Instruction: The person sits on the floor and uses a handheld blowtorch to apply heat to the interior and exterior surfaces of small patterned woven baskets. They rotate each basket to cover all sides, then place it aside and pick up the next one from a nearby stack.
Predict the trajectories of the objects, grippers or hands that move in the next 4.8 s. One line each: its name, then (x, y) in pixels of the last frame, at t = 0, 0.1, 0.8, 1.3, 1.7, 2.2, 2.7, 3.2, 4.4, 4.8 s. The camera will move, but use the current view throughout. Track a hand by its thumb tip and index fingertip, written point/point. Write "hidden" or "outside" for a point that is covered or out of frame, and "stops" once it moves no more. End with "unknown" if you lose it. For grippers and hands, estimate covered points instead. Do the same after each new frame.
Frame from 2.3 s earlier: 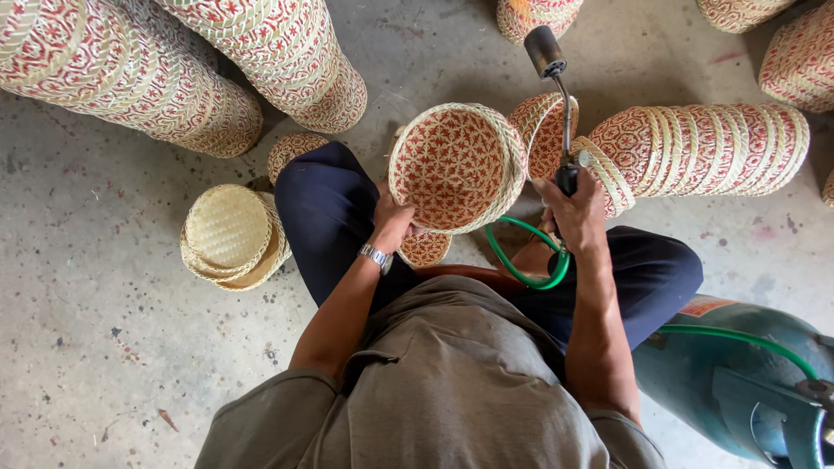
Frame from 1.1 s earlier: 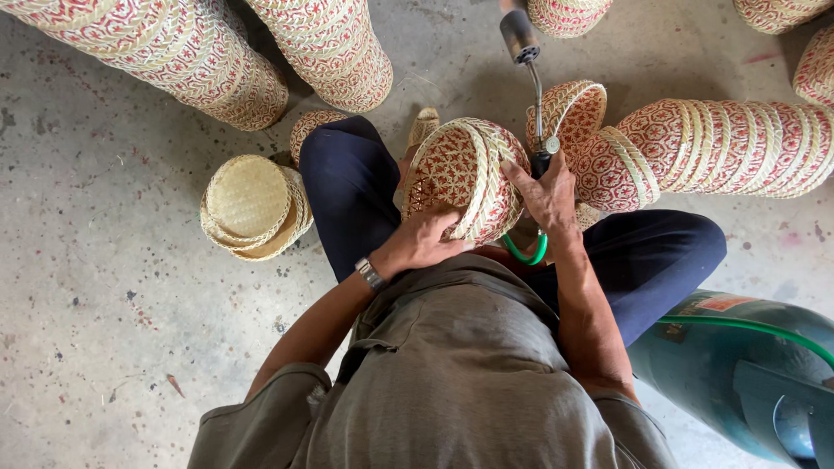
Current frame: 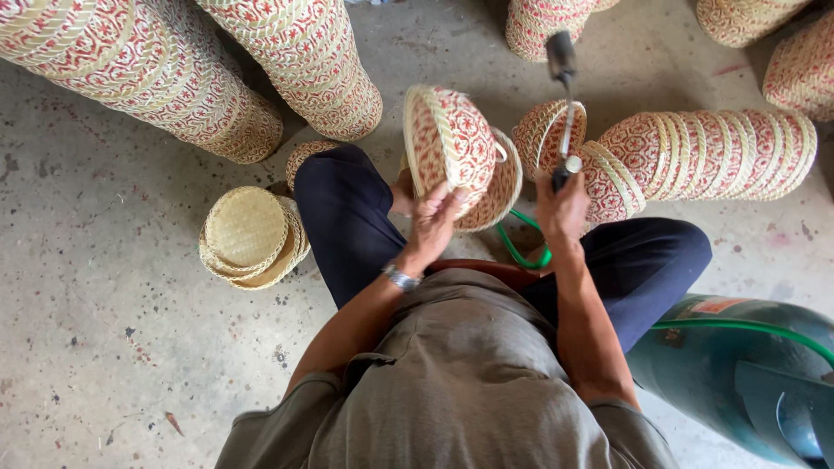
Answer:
gas blowtorch with green hose: (569, 128) (587, 131) (534, 157) (529, 155) (512, 175) (563, 132) (529, 126) (548, 96) (544, 121) (569, 108)
red-patterned woven basket: (447, 141) (440, 113) (369, 97) (359, 76) (366, 58) (377, 69) (387, 63) (416, 79) (381, 56) (383, 58)
red-patterned woven basket: (480, 182) (513, 201) stops
left hand: (460, 193)/(469, 174) (440, 177)/(448, 176) (289, 57)/(297, 93) (266, 72)/(285, 58) (286, 84)/(311, 62) (283, 51)/(311, 54) (333, 72)/(345, 65) (383, 88)/(391, 85) (321, 59)/(330, 52) (306, 66)/(315, 61)
right hand: (542, 171)/(559, 175) (566, 177)/(566, 188) (560, 197)/(569, 219) (559, 203)/(569, 227) (545, 219)/(556, 239) (583, 179)/(591, 209) (558, 177)/(573, 182) (583, 160)/(593, 184) (582, 171)/(596, 188) (601, 153)/(613, 181)

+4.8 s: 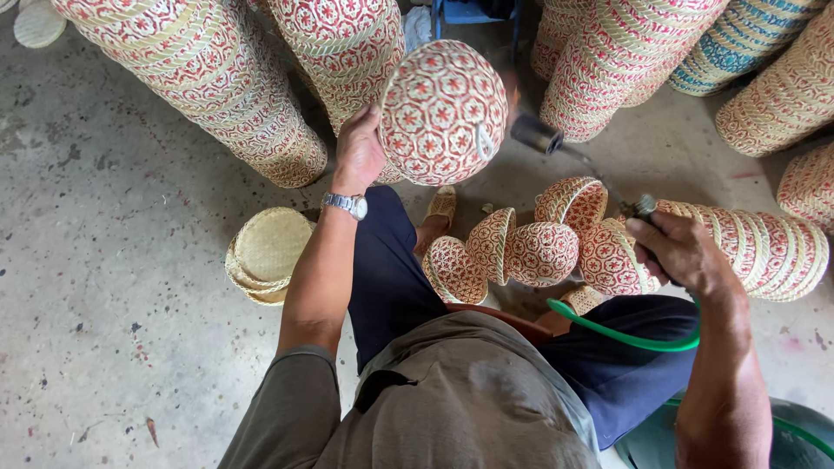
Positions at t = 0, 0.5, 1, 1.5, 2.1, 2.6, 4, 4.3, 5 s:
gas blowtorch with green hose: (605, 182) (581, 162) (571, 213) (587, 174) (603, 168) (611, 131) (552, 188) (536, 194) (565, 191)
red-patterned woven basket: (442, 112) (467, 128) (438, 99) (437, 113) (457, 119) (499, 147) (512, 164) (496, 141) (452, 130)
left hand: (374, 107)/(382, 104) (440, 134)/(452, 135) (384, 119)/(396, 106) (446, 165)/(451, 151) (447, 195)/(455, 185) (492, 223)/(506, 206) (464, 182)/(466, 179) (455, 182)/(463, 172) (428, 178)/(409, 170)
right hand: (631, 227)/(638, 254) (617, 204)/(622, 226) (602, 248)/(612, 273) (611, 227)/(622, 244) (624, 211)/(628, 230) (579, 188)/(593, 203) (566, 244)/(582, 250) (547, 239)/(566, 244) (580, 237)/(604, 246)

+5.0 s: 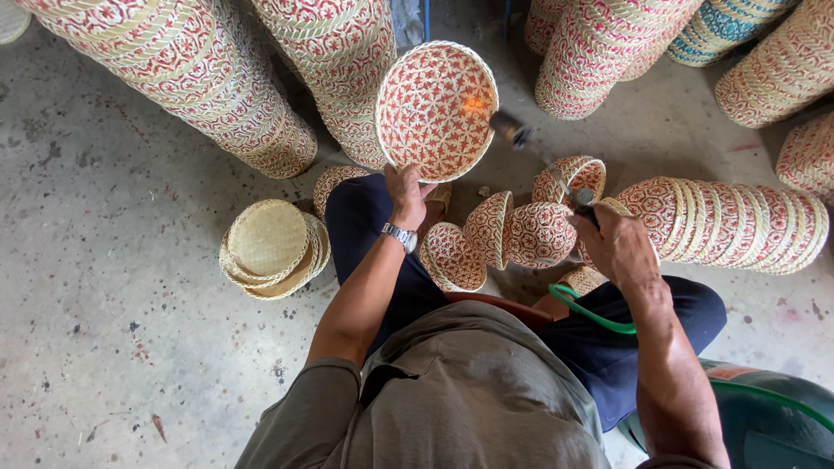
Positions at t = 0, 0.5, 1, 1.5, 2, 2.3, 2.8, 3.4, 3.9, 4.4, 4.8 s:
gas blowtorch with green hose: (554, 172) (560, 177) (559, 173) (577, 162) (553, 162) (613, 191) (594, 180) (670, 233) (646, 210) (561, 185) (550, 194)
red-patterned woven basket: (437, 112) (442, 113) (473, 124) (457, 121) (462, 136) (448, 113) (358, 90) (257, 212) (329, 202) (333, 190) (333, 190)
left hand: (414, 164)/(395, 157) (404, 154)/(410, 149) (430, 146)/(436, 151) (402, 109)/(399, 94) (420, 103)/(417, 90) (405, 70)/(411, 54) (323, 131)/(322, 124) (254, 257)/(220, 258) (332, 248)/(314, 222) (517, 231)/(514, 200) (553, 250)/(549, 216)
right hand: (571, 218)/(595, 226) (578, 219)/(598, 226) (574, 227)/(583, 226) (598, 213)/(609, 239) (579, 211)/(585, 227) (635, 240)/(634, 269) (616, 228)/(613, 246) (681, 210)/(665, 212) (636, 219)/(633, 229) (528, 245)/(531, 239) (519, 261)/(533, 251)

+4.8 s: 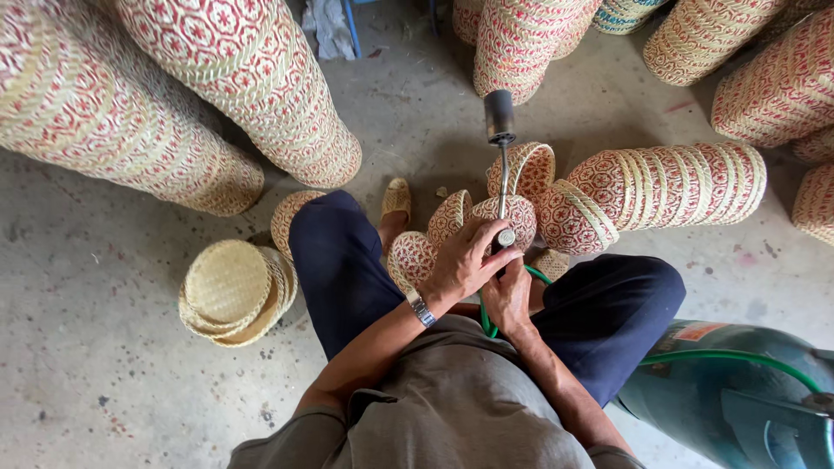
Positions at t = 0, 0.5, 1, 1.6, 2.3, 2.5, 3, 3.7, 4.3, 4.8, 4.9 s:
gas blowtorch with green hose: (503, 195) (494, 196) (493, 195) (494, 196) (494, 197) (495, 198) (565, 180) (561, 167) (483, 197) (499, 200) (494, 194)
red-patterned woven basket: (450, 218) (450, 218) (450, 218) (450, 218) (450, 218) (450, 218) (450, 218) (444, 220) (427, 173) (406, 172) (405, 170)
left hand: (514, 253)/(504, 221) (508, 248)/(500, 226) (507, 249)/(499, 225) (511, 257)/(500, 218) (508, 253)/(502, 223) (510, 254)/(502, 220) (449, 232)/(440, 230) (433, 235)/(411, 220) (384, 187)/(373, 167) (359, 193)/(343, 171) (356, 192)/(344, 173)
right hand: (487, 265)/(500, 252) (483, 266)/(495, 256) (482, 267)/(495, 256) (481, 266)/(494, 253) (483, 271)/(494, 261) (485, 265)/(496, 256) (559, 229)/(564, 238) (561, 212)/(559, 223) (499, 243)/(506, 255) (515, 246)/(524, 265) (518, 246)/(527, 265)

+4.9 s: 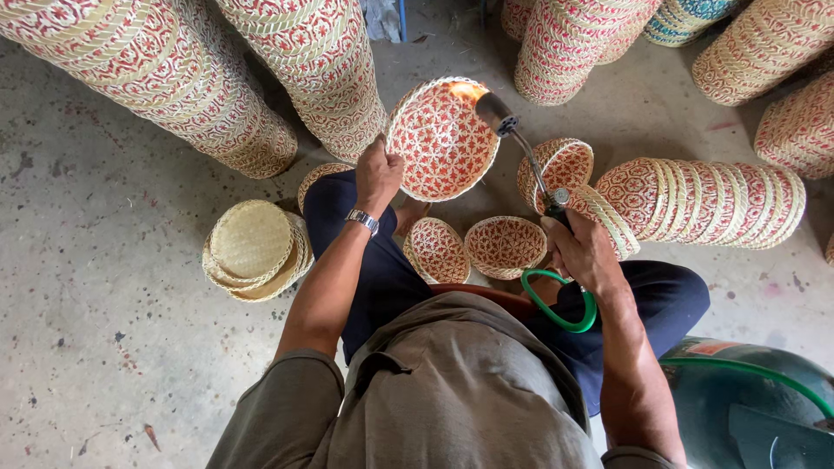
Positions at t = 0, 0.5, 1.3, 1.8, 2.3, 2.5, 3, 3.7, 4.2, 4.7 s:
gas blowtorch with green hose: (534, 167) (522, 153) (548, 182) (543, 181) (535, 153) (589, 143) (618, 124) (596, 127) (490, 190) (512, 180)
red-patterned woven basket: (442, 139) (447, 131) (433, 102) (426, 89) (470, 121) (478, 127) (515, 197) (508, 225) (471, 150) (448, 114)
left hand: (392, 154)/(382, 135) (394, 154)/(387, 134) (401, 152)/(396, 140) (410, 151)/(382, 135) (450, 177)/(437, 162) (469, 184)/(471, 184) (448, 188)/(430, 159) (451, 220)/(448, 216) (436, 196)/(428, 169) (421, 174)/(404, 147)
right hand: (550, 221)/(556, 241) (539, 207)/(546, 225) (559, 229)/(560, 249) (551, 233)/(554, 254) (540, 206)/(545, 218) (550, 197)/(563, 211) (582, 187)/(599, 190) (580, 187)/(595, 193) (517, 238)/(522, 236) (527, 229)/(533, 225)

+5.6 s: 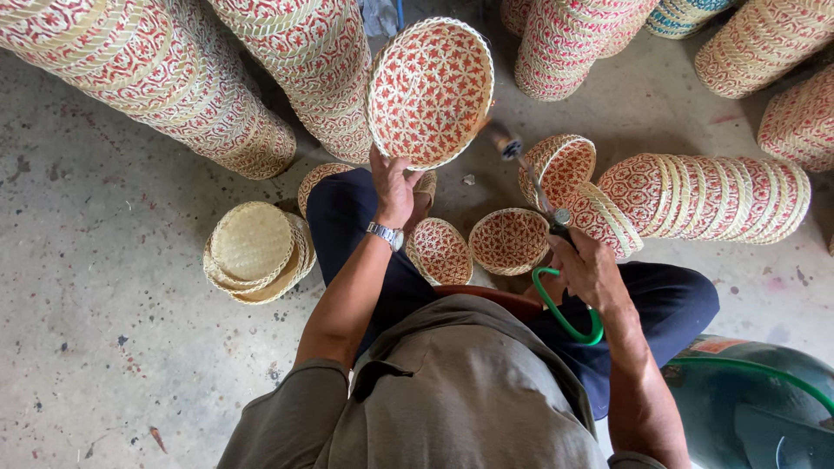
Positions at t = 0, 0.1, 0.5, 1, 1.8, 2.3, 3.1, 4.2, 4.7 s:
gas blowtorch with green hose: (534, 185) (544, 177) (553, 175) (557, 176) (582, 190) (579, 188) (557, 175) (584, 169) (568, 173)
red-patterned woven basket: (431, 94) (432, 87) (435, 97) (441, 107) (439, 112) (435, 105) (441, 112) (421, 123) (411, 105)
left hand: (406, 158)/(382, 131) (406, 156)/(382, 128) (395, 145)/(383, 130) (390, 131)/(391, 116) (383, 102)/(384, 88) (408, 51)/(412, 28) (442, 110)/(434, 80) (356, 110)/(360, 107) (331, 107)/(354, 95)
right hand: (555, 239)/(560, 253) (555, 236)/(560, 257) (570, 224)/(570, 243) (573, 218)/(574, 244) (596, 237)/(593, 265) (612, 243)/(599, 258) (583, 223)/(576, 246) (609, 218)/(605, 244) (608, 228)/(600, 251)

